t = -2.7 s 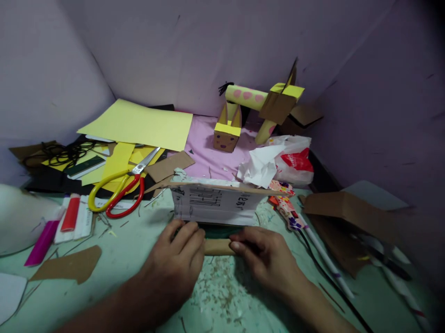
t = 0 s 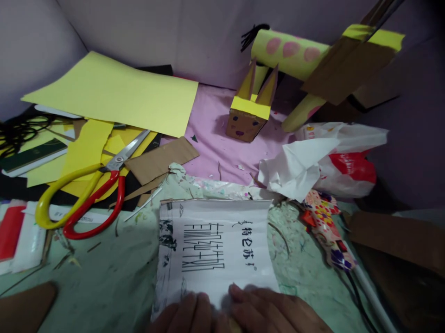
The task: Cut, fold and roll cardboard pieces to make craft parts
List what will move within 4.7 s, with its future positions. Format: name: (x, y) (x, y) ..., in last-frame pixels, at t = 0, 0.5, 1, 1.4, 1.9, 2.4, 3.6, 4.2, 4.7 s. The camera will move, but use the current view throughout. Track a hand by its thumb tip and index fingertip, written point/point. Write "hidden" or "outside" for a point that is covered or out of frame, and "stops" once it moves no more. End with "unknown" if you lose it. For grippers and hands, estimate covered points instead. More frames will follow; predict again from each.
printed white, green and brown cardboard sheet: hidden hidden (221, 245) (214, 266) (211, 262) (210, 259) (225, 237) (222, 237) (219, 267)

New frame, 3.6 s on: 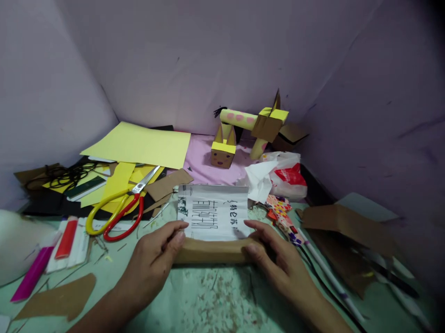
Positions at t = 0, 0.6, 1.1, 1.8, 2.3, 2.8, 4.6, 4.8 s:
printed white, green and brown cardboard sheet: (213, 227) (211, 226) (211, 248) (211, 269) (208, 266) (207, 255) (205, 233) (206, 233)
left hand: (182, 233)/(187, 229) (172, 249)/(186, 240) unknown
right hand: (249, 243)/(245, 225) (258, 235)/(249, 235) (260, 279)/(250, 244) (215, 321)/(200, 322) (229, 332)/(210, 322) (255, 292)/(253, 290) (248, 247)/(234, 237) (246, 241)/(234, 238)

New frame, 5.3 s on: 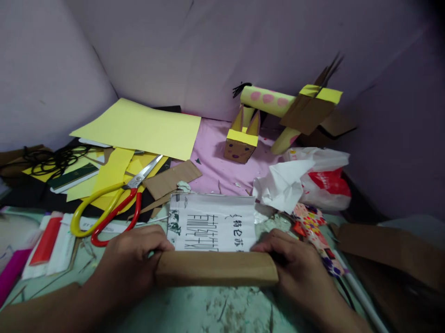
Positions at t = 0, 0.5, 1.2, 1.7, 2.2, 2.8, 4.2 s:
printed white, green and brown cardboard sheet: (214, 241) (214, 237) (214, 235) (213, 232) (212, 232) (213, 237) (216, 250)
left hand: (162, 250)/(170, 261) (153, 261)/(170, 257) (152, 259)/(171, 251) (153, 257)/(171, 248) (153, 256)/(170, 247) (157, 262)/(168, 254) (176, 269)/(180, 255)
right hand: (264, 254)/(253, 259) (265, 253)/(256, 253) (263, 252)/(255, 248) (263, 251)/(254, 245) (263, 252)/(252, 248) (264, 251)/(253, 248) (271, 258)/(262, 257)

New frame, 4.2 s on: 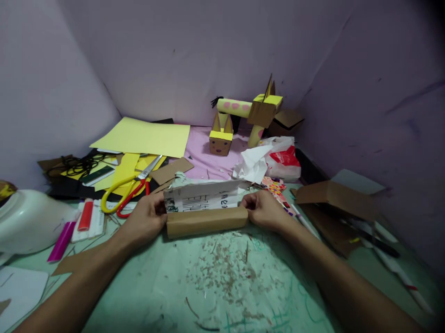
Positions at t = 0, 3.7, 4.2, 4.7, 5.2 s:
printed white, green and brown cardboard sheet: (207, 211) (220, 225) (212, 244) (215, 240) (217, 237)
left hand: (179, 219)/(181, 212) (182, 233)/(181, 218) (179, 258)/(174, 238) (194, 258)/(194, 250) (192, 261)/(197, 244)
right hand: (248, 215)/(241, 216) (255, 246)/(230, 222) (237, 250)/(230, 243) (245, 220)/(253, 230) (243, 220)/(250, 228)

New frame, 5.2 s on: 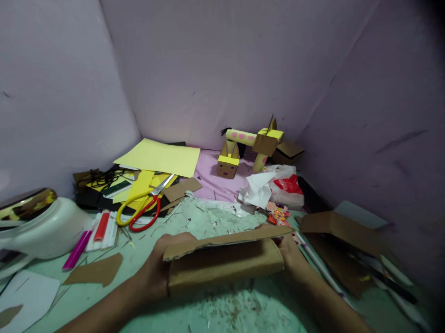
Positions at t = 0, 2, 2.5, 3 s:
printed white, green and brown cardboard sheet: (225, 258) hidden (220, 263) (220, 245)

